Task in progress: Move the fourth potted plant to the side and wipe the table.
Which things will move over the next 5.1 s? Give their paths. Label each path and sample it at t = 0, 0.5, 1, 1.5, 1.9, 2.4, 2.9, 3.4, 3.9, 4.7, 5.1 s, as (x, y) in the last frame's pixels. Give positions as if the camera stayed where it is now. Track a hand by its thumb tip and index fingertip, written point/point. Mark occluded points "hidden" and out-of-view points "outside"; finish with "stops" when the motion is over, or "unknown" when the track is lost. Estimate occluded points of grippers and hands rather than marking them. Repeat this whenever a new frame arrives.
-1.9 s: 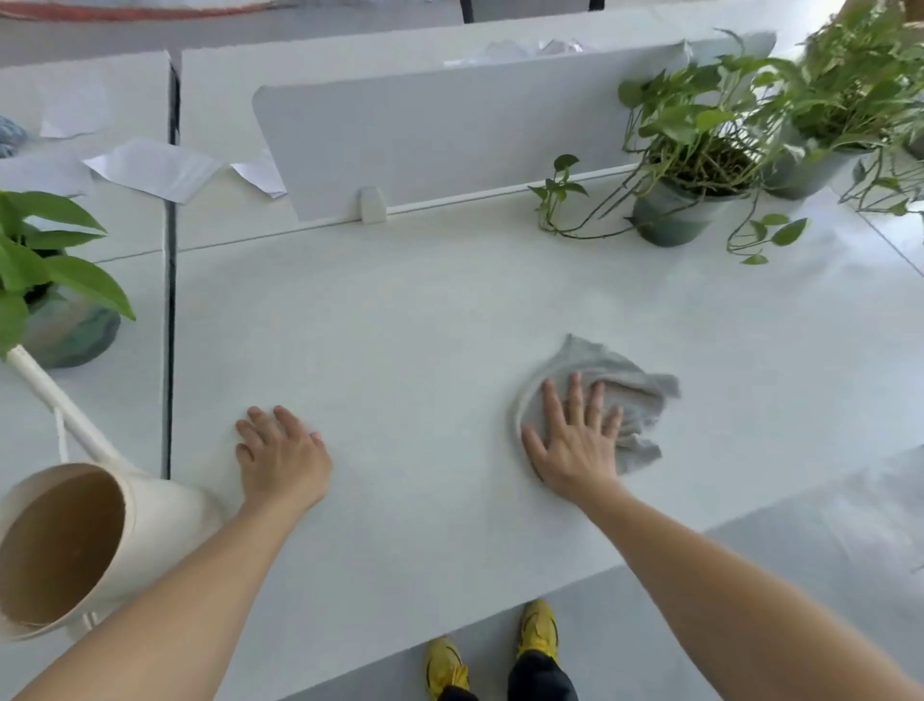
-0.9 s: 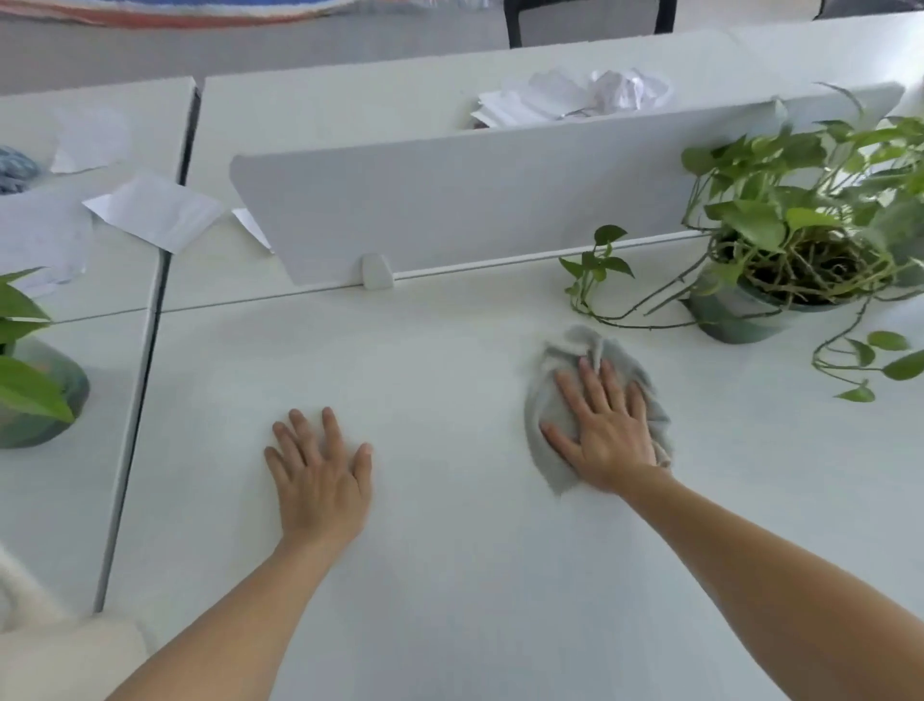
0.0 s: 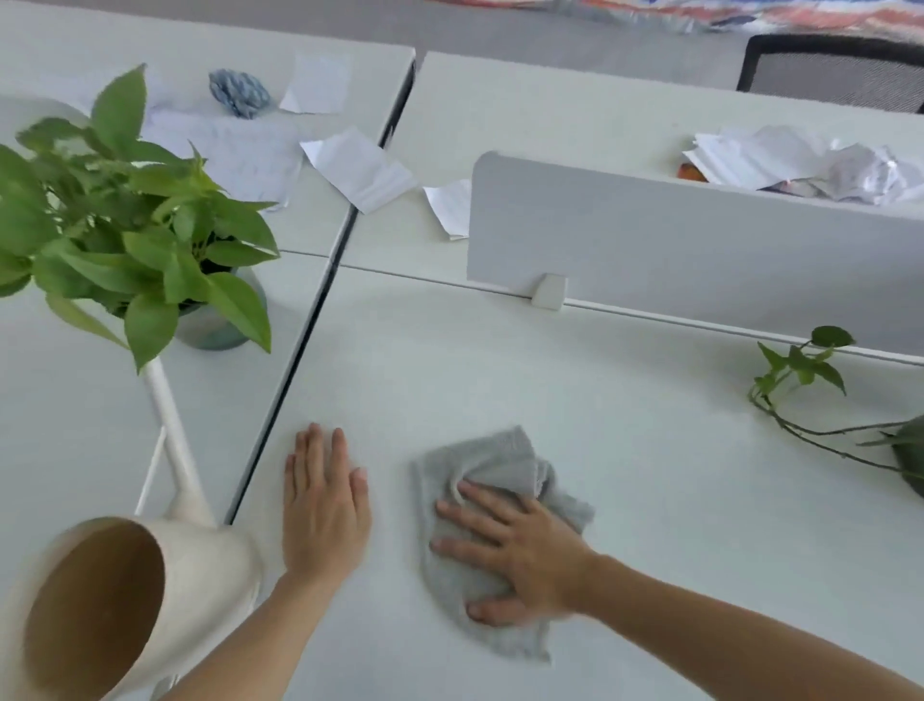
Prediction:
grey cleaning cloth: (491, 528) (430, 308) (621, 511) (671, 645) (671, 642) (671, 642) (671, 642) (671, 642) (671, 642) (646, 686) (425, 688)
cream watering can: (130, 600) (130, 600) (130, 600) (130, 600) (130, 600) (130, 600) (130, 600) (130, 600) (130, 600) (130, 600) (167, 611)
potted pothos with long trailing vine: (898, 434) (898, 434) (898, 434) (898, 434) (898, 434) outside (862, 406) (587, 334) (572, 334) stops
left hand: (352, 470)/(330, 442) (337, 470)/(317, 442) (341, 480)/(321, 451) (560, 561)/(554, 553) (844, 492)/(825, 511) outside/(898, 397) (742, 411)/(779, 417) (511, 379)/(533, 374) (473, 396)/(490, 400) (363, 682)/outside (48, 655)/(55, 696)
right hand: (473, 605)/(440, 534) (369, 330)/(382, 286) (568, 554)/(591, 490) outside outside outside (873, 501)/(870, 497) (627, 424)/(607, 425) (627, 440)/(613, 447) outside/(542, 684) (373, 688)/(357, 660)

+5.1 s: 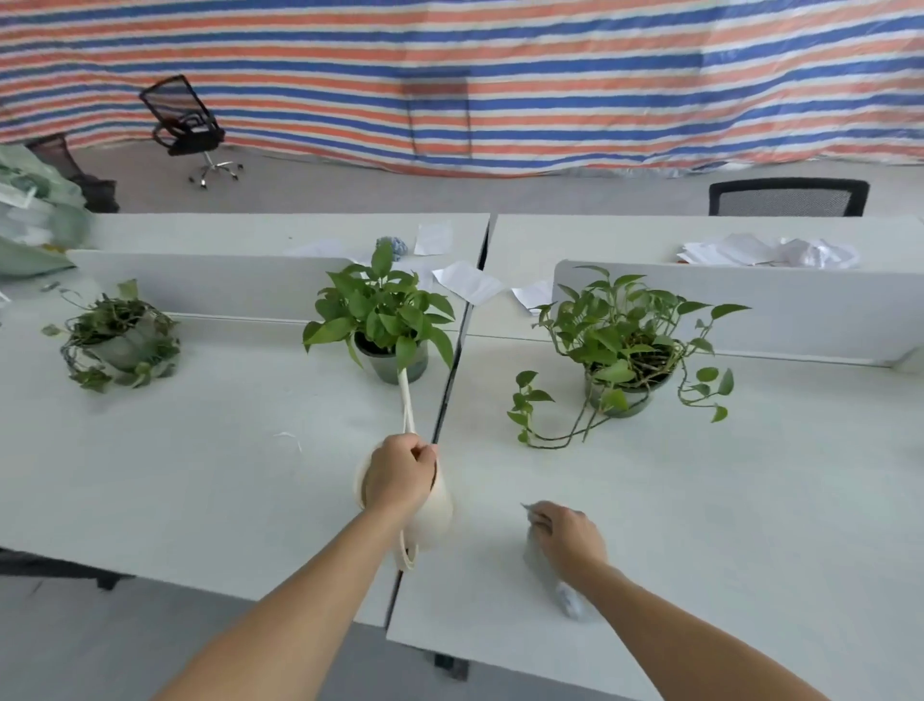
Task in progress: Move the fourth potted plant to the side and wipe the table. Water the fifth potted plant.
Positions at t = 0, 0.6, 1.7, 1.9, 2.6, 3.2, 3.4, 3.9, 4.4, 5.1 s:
grey cleaning cloth: (560, 571) (527, 532) stops
cream watering can: (411, 503) (424, 490) (449, 385) (442, 377) (444, 377) (438, 390) (441, 389) (440, 370) (443, 391) (449, 389)
left hand: (428, 443)/(428, 463) (349, 453)/(344, 458) (364, 342)/(374, 348) (357, 333)/(366, 339) (358, 328)/(368, 333) (350, 341)/(354, 342) (353, 340)/(367, 344) (350, 328)/(363, 329) (356, 349)/(370, 347) (369, 349)/(369, 357)
right hand: (540, 523)/(527, 517) (403, 494)/(428, 497) (434, 368)/(420, 382) (426, 352)/(415, 366) (422, 340)/(408, 353) (417, 358)/(414, 375) (420, 353)/(413, 369) (419, 336)/(411, 352) (424, 365)/(422, 381) (430, 360)/(418, 374)

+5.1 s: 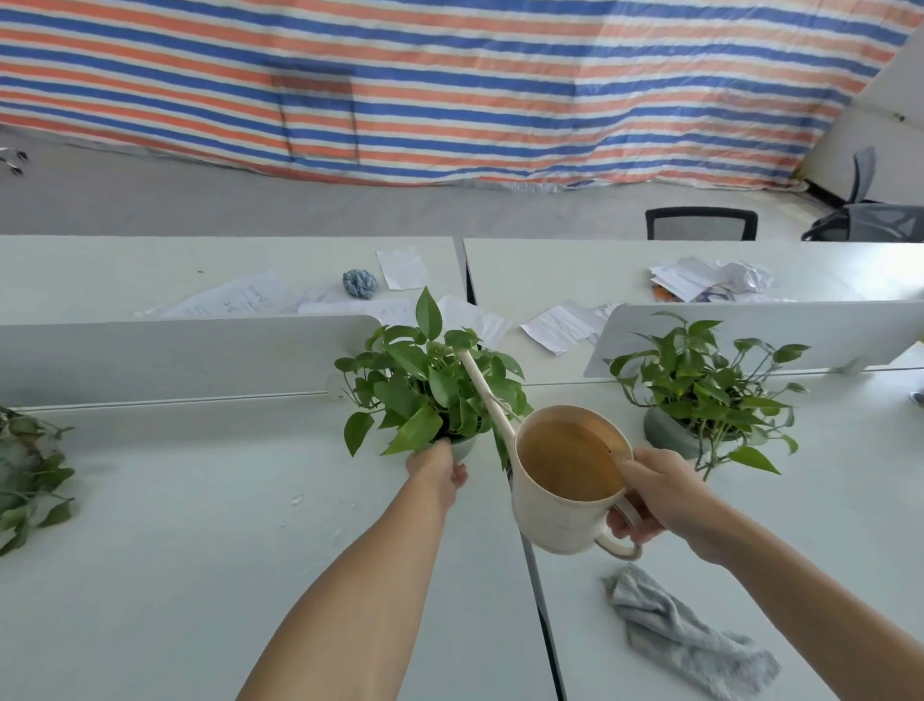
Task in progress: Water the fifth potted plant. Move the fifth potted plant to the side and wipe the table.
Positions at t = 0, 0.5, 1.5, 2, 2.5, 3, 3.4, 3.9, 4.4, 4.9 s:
cream watering can: (567, 477) (553, 486) (448, 484) (451, 466) (457, 488) (450, 480) (436, 500) (263, 592) (28, 661) outside
potted pothos with large upright leaves: (433, 393) (417, 398) (295, 420) stops
left hand: (451, 442)/(449, 451) (421, 436)/(412, 442) (348, 474)/(360, 491) (354, 451)/(365, 457) (361, 485)/(365, 482) (355, 480)/(361, 468) (341, 508)/(348, 502) (74, 642)/(61, 659) outside outside
right hand: (624, 470)/(606, 488) (601, 477)/(577, 487) (458, 477)/(449, 498) (467, 462)/(458, 483) (468, 488)/(455, 513) (469, 482)/(458, 506) (459, 529)/(442, 546) (211, 682)/(194, 686) outside outside

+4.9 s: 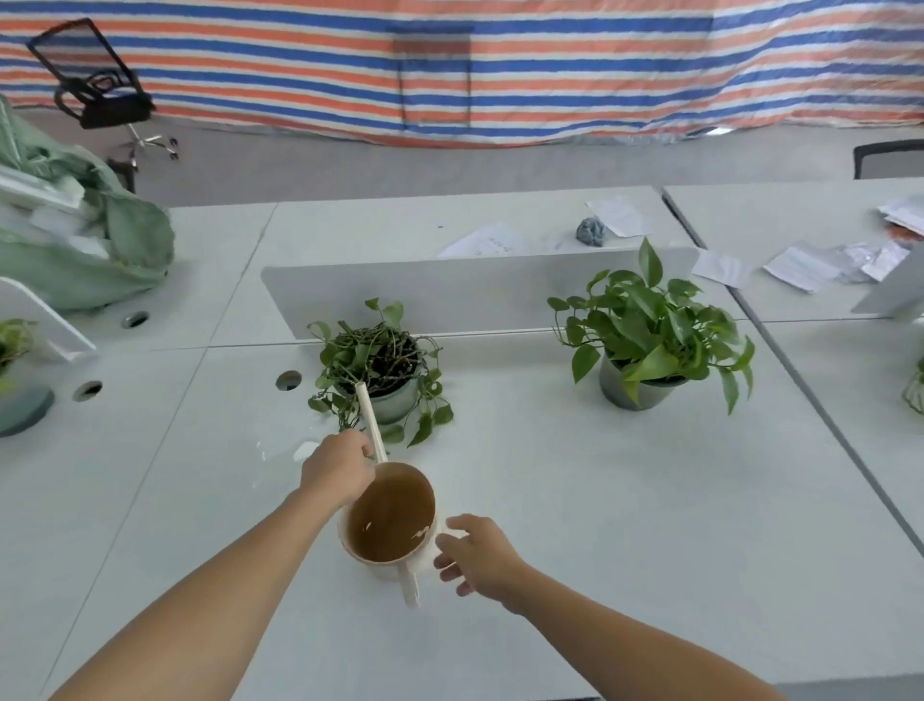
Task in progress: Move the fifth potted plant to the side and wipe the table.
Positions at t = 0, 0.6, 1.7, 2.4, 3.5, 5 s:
grey cleaning cloth: outside outside (878, 490) (803, 497) (774, 455) (745, 386)
cream watering can: (390, 520) (364, 530) stops
left hand: (366, 462)/(369, 459) (633, 430)/(633, 451) (697, 458)/(701, 474) (622, 479)/(607, 471) (589, 470)/(583, 451) (596, 462)/(579, 447)
right hand: (440, 535)/(443, 524) (796, 522)/(781, 526) (880, 457)/(865, 470) (901, 531)/(877, 512) (734, 462)/(728, 442) (698, 381)/(719, 361)

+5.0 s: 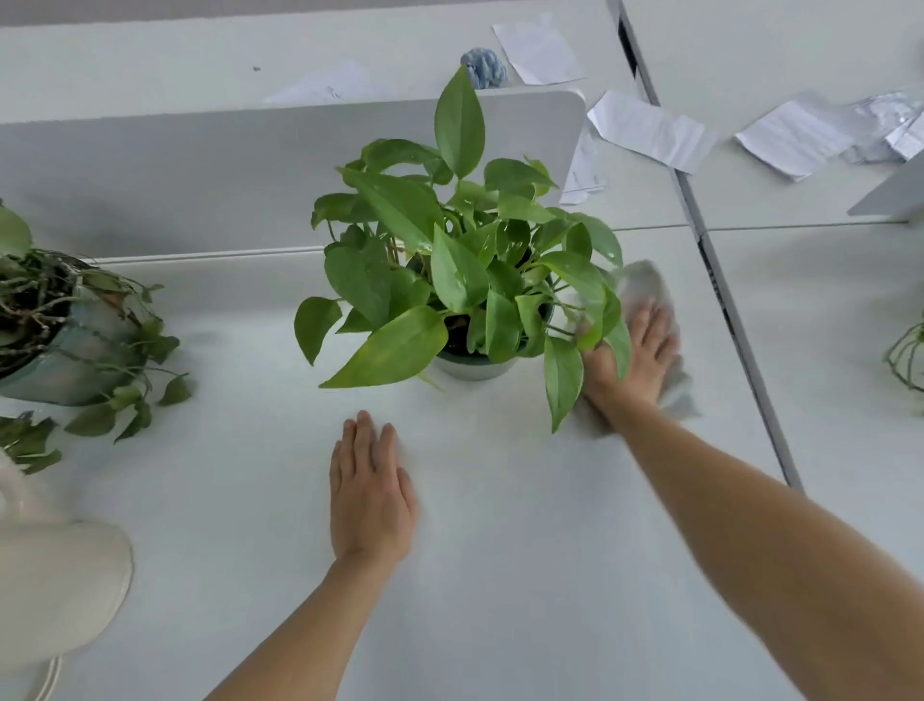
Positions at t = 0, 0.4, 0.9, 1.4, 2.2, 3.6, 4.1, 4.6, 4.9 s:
grey cleaning cloth: (638, 347) (515, 557) (504, 552) (504, 552) (562, 356) (321, 468) (449, 485) (514, 384) (543, 337)
potted pothos with large upright leaves: (465, 282) (465, 282) (443, 267) (240, 265) (229, 272) stops
left hand: (389, 467)/(383, 436) (337, 457)/(359, 438) (266, 449)/(276, 430) (243, 480)/(270, 444) (298, 452)/(274, 423) (204, 490)/(230, 443) (213, 509)/(226, 461) (332, 430)/(279, 413) (339, 428)/(287, 427)
right hand: (578, 332)/(620, 298) (478, 532)/(484, 490) (485, 325)/(487, 324) (288, 313)/(297, 312) (545, 310)/(583, 286) (272, 485)/(329, 411) (404, 464)/(446, 420) (464, 350)/(504, 322) (508, 329)/(512, 286)

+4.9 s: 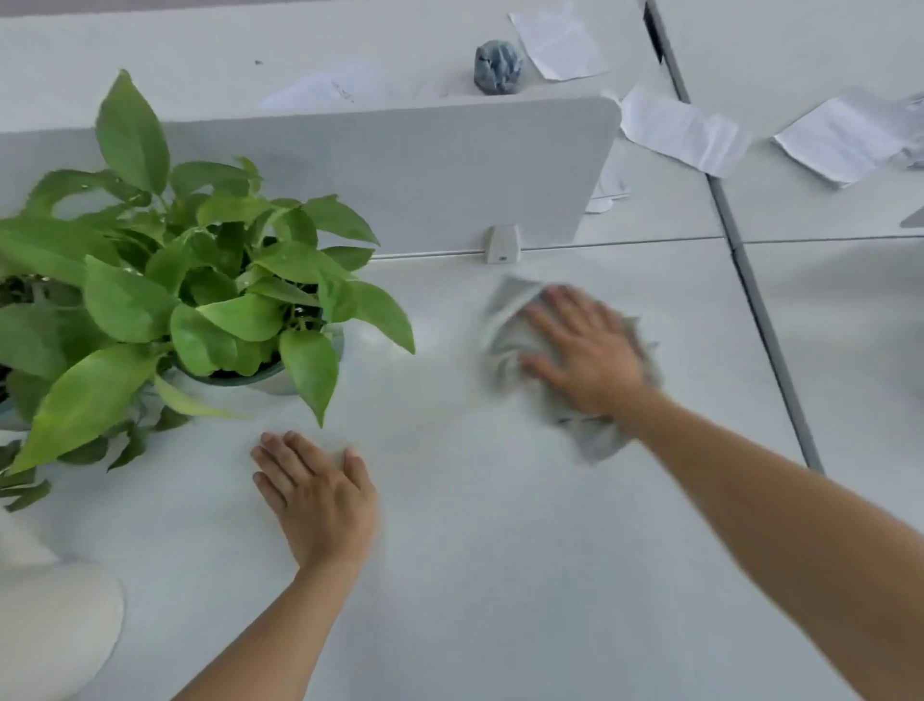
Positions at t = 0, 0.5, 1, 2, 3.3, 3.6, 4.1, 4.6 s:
grey cleaning cloth: (566, 364) (702, 443) outside (327, 512) (327, 512) (327, 512) (317, 541) (364, 328)
potted pothos with large upright leaves: (217, 289) (217, 289) (217, 289) (246, 293) (640, 278) (648, 279) stops
left hand: (346, 458)/(291, 454) (350, 453)/(291, 439) (209, 650)/(217, 606) (158, 452)/(182, 442) (566, 368)/(584, 339) (446, 404)/(456, 413) (205, 501)/(209, 462) (217, 512)/(207, 462)
right hand: (527, 353)/(531, 303) (650, 432)/(675, 387) outside/(390, 665) (264, 379)/(272, 386) (717, 344)/(693, 336) (689, 439)/(654, 443) (289, 562)/(309, 500) (332, 331)/(377, 293)

